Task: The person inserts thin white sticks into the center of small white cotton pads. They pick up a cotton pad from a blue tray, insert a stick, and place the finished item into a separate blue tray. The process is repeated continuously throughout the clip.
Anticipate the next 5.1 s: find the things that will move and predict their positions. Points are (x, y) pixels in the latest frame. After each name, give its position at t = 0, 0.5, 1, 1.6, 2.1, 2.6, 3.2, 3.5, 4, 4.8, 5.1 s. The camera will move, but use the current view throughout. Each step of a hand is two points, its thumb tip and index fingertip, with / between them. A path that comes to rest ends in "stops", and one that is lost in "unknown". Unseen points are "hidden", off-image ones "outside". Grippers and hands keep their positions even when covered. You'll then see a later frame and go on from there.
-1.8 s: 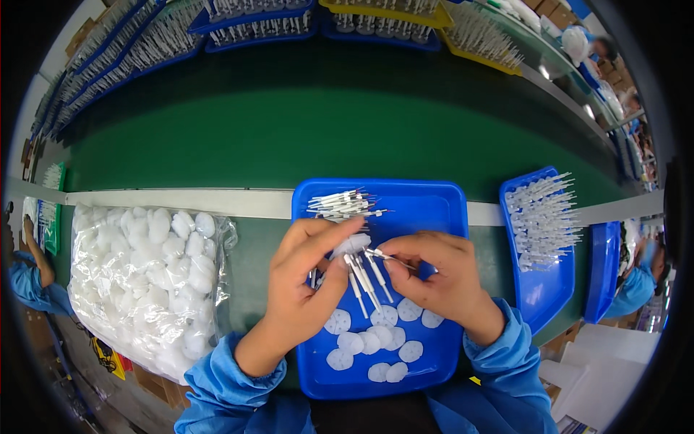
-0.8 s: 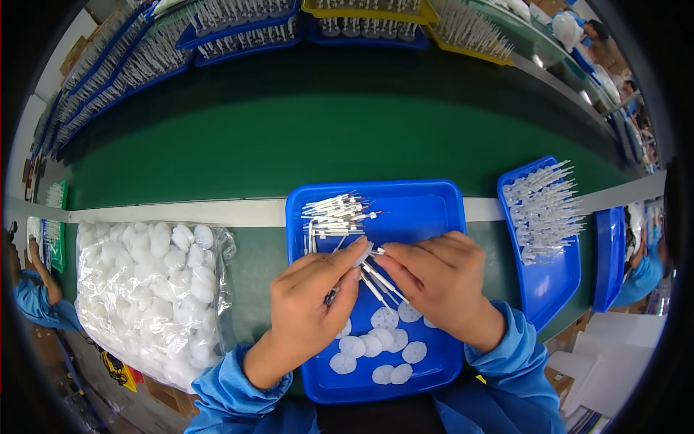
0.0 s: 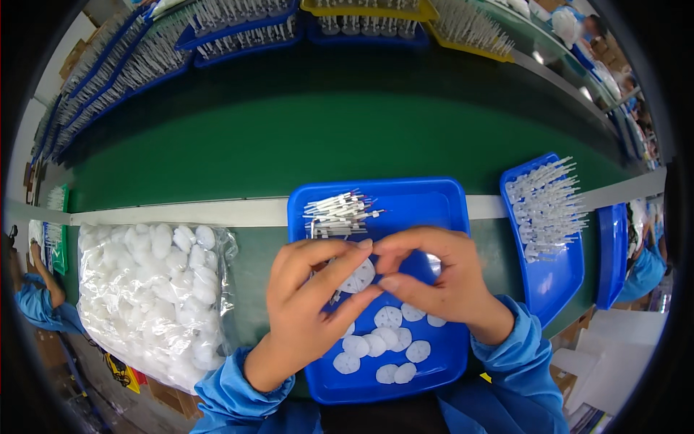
white perforated round pad: (357, 276) (365, 275) (375, 278) (388, 283) (386, 285) (565, 257) (572, 239) hidden hidden hidden hidden
white perforated round pad: (388, 318) (388, 318) (388, 318) (388, 318) (388, 318) (388, 318) (366, 320) (337, 257) (317, 250) (340, 258) (344, 259)
thin white stick with metal tip: hidden hidden hidden hidden hidden hidden hidden hidden (379, 244) (376, 268) (371, 262)
left hand: (369, 286)/(361, 242) (371, 290)/(366, 249) (374, 292)/(378, 252) (366, 289)/(383, 267) (364, 288)/(369, 278) (360, 325)/(371, 306) (336, 316)/(350, 308) (319, 268)/(316, 235) (307, 247)/(310, 229) (344, 276)/(342, 236) (339, 272)/(344, 238)
right hand: (384, 281)/(381, 249) (385, 279)/(381, 255) (387, 286)/(390, 260) (405, 289)/(405, 276) (401, 289)/(402, 280) (566, 266)/(568, 266) (559, 269)/(562, 263) (385, 296)/(383, 291) (385, 262)/(381, 248) (383, 278)/(377, 260) (379, 278)/(378, 261)

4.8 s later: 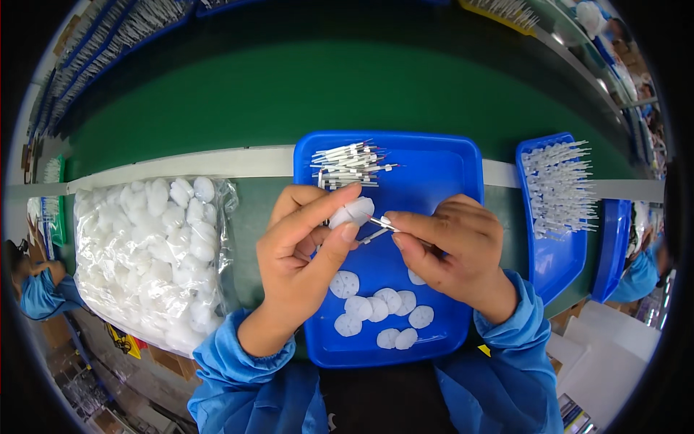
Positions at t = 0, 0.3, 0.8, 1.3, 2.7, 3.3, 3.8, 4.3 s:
white perforated round pad: (352, 213) (356, 213) (366, 222) (373, 221) (355, 213) (352, 215) (368, 219) (372, 224)
thin white stick with metal tip: (388, 226) (384, 218) (381, 213) hidden hidden (381, 247) (387, 243) hidden
thin white stick with metal tip: (374, 235) (374, 235) (374, 235) hidden (385, 230) (400, 221) (391, 219) (386, 215)
left hand: (354, 233)/(355, 188) (348, 227)/(357, 190) (356, 240)/(367, 201) (376, 244)/(374, 200) (363, 239)/(375, 201) (357, 225)/(361, 184) (352, 224)/(373, 195) (365, 244)/(368, 208)
right hand: (395, 237)/(391, 217) (391, 236)/(392, 219) (387, 227)/(395, 215) (396, 229)/(397, 200) (409, 226)/(405, 221) (393, 226)/(393, 212) (384, 233)/(393, 220) (386, 229)/(397, 218)

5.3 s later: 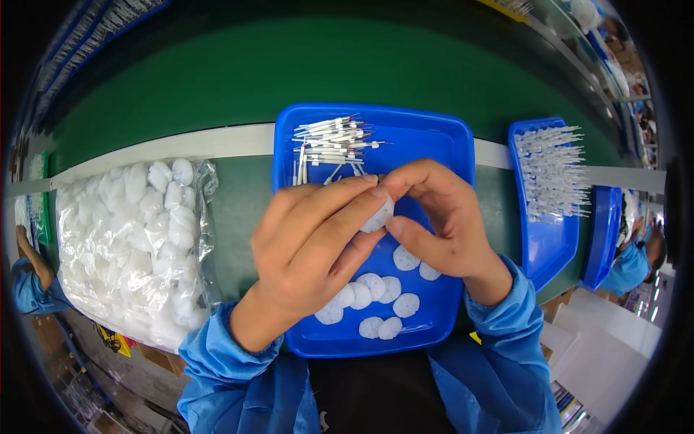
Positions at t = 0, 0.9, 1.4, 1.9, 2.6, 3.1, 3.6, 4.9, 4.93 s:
white perforated round pad: (376, 212) (306, 180) (346, 196) (344, 192) (347, 201) (362, 211) (373, 213) (309, 184) (307, 184)
thin white stick with metal tip: hidden (328, 231) (363, 242) (360, 230) hidden hidden hidden (307, 241) (305, 241)
thin white stick with metal tip: hidden (340, 222) (376, 235) (374, 222) (375, 231) hidden hidden (326, 237) (324, 237)
thin white stick with metal tip: hidden hidden (394, 202) (373, 196) (364, 190) hidden hidden (334, 227) (331, 226)
left hand: (364, 227)/(376, 192) (310, 192)/(308, 146) (348, 208)/(353, 172) (342, 207)/(354, 169) (350, 224)/(353, 178) (359, 233)/(368, 189) (358, 231)/(377, 195) (306, 194)/(315, 159) (302, 190)/(312, 155)
right hand: (383, 222)/(381, 189) (350, 157)/(342, 146) (385, 210)/(388, 197) (374, 211)/(377, 199) (368, 206)/(375, 190) (382, 219)/(378, 180) (394, 215)/(392, 188) (362, 174)/(353, 163) (363, 172)/(355, 162)

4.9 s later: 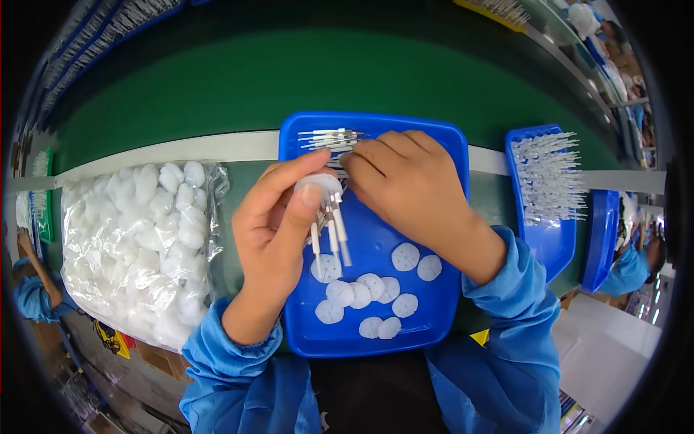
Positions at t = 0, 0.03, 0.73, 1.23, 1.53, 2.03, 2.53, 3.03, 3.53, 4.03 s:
white perforated round pad: (318, 188) (316, 188) (331, 187) (344, 189) (350, 192) (351, 190) (355, 187) (356, 204) (357, 204) (364, 214)
thin white stick with metal tip: (316, 241) (313, 241) (331, 236) (349, 234) (357, 240) (361, 231) (359, 230) (370, 237) (379, 236) hidden
thin white stick with metal tip: (333, 238) (331, 238) (347, 232) (364, 232) (368, 235) (365, 223) (361, 224) (378, 237) (384, 234) hidden
thin white stick with metal tip: (340, 228) (338, 227) (359, 223) (375, 220) (383, 226) (380, 213) (373, 212) hidden hidden hidden
thin white stick with metal tip: hidden hidden (374, 180) (388, 190) (392, 201) (380, 199) (382, 198) (374, 199) (373, 197) hidden
left hand: (315, 197)/(324, 165) (311, 193)/(320, 161) (320, 197)/(325, 157) (330, 203)/(335, 159) (336, 210)/(347, 176) (335, 208)/(351, 173) (335, 209)/(352, 178) (340, 226)/(354, 193) (354, 232)/(355, 191) (358, 229)/(368, 191)
right hand: (365, 180)/(358, 169) (366, 178)/(359, 169) (392, 175)/(386, 164) (396, 206)/(389, 189) (386, 212)/(381, 193) (388, 216)/(383, 199) (392, 213)/(385, 201) (377, 214)/(388, 203) (377, 219)/(386, 200) (379, 223)/(376, 189)

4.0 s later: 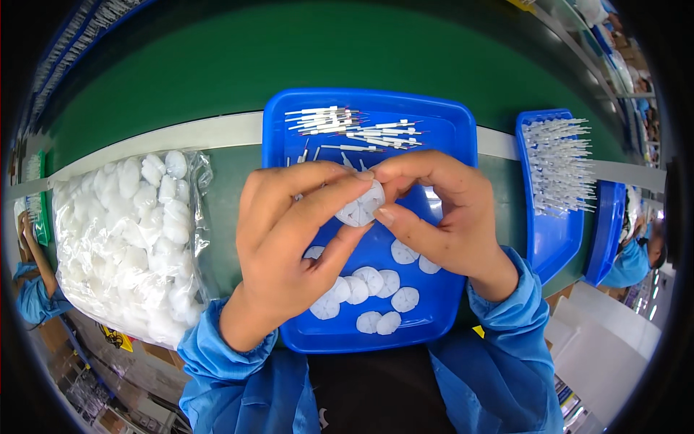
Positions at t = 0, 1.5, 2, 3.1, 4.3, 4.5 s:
white perforated round pad: (360, 203) (344, 197) (343, 186) (349, 194) (372, 212) (372, 212)
thin white stick with metal tip: hidden (347, 240) (343, 243) (379, 242) hidden hidden
thin white stick with metal tip: hidden (356, 242) (349, 235) (381, 230) hidden hidden
thin white stick with metal tip: hidden (373, 241) (356, 239) hidden hidden hidden
thin white stick with metal tip: hidden (428, 196) (389, 193) (372, 187) hidden hidden
left hand: (354, 220)/(364, 178) (328, 224)/(357, 160) (328, 207)/(336, 166) (343, 216)/(351, 180) (358, 225)/(369, 195) (358, 225)/(369, 195)
right hand: (378, 214)/(374, 174) (410, 203)/(411, 191) (388, 203)/(388, 187) (377, 204)/(385, 187) (388, 233)/(384, 189) (388, 241)/(385, 192)

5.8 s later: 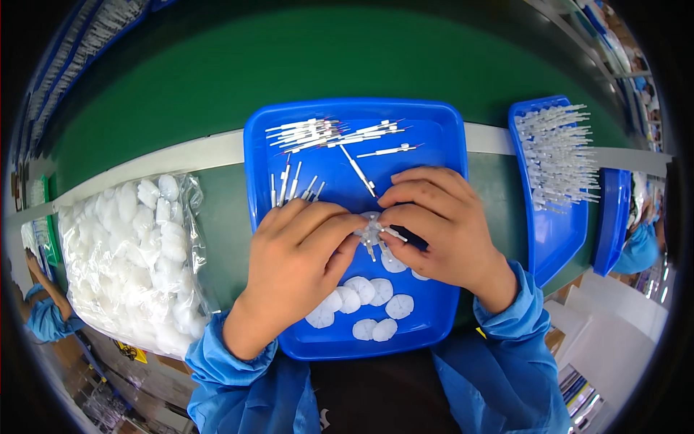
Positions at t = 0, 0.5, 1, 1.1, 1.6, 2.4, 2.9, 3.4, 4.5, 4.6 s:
white perforated round pad: (371, 229) (382, 228) (565, 203) (565, 201) hidden hidden hidden hidden hidden hidden
white perforated round pad: (309, 267) (309, 267) (309, 267) (309, 267) (309, 267) (318, 274) (325, 179) (321, 183) (343, 217) (346, 215)
thin white stick with metal tip: hidden hidden hidden hidden hidden (386, 164) (375, 193) (370, 192) hidden hidden
left hand: (347, 240)/(358, 222) (334, 241)/(340, 226) (339, 270)/(348, 246) (341, 282)/(350, 253) outside (303, 284)/(322, 262) (330, 197)/(323, 152) (315, 200)/(324, 159) (344, 227)/(349, 180) (346, 228)/(351, 180)
right hand: (394, 234)/(390, 220) (413, 240)/(414, 231) (567, 219)/(567, 219) (563, 220)/(562, 221) (462, 246)/(467, 240) (378, 168)/(387, 161) (371, 198)/(367, 185) (359, 201)/(360, 185) (367, 226)/(360, 188) (367, 227)/(361, 188)

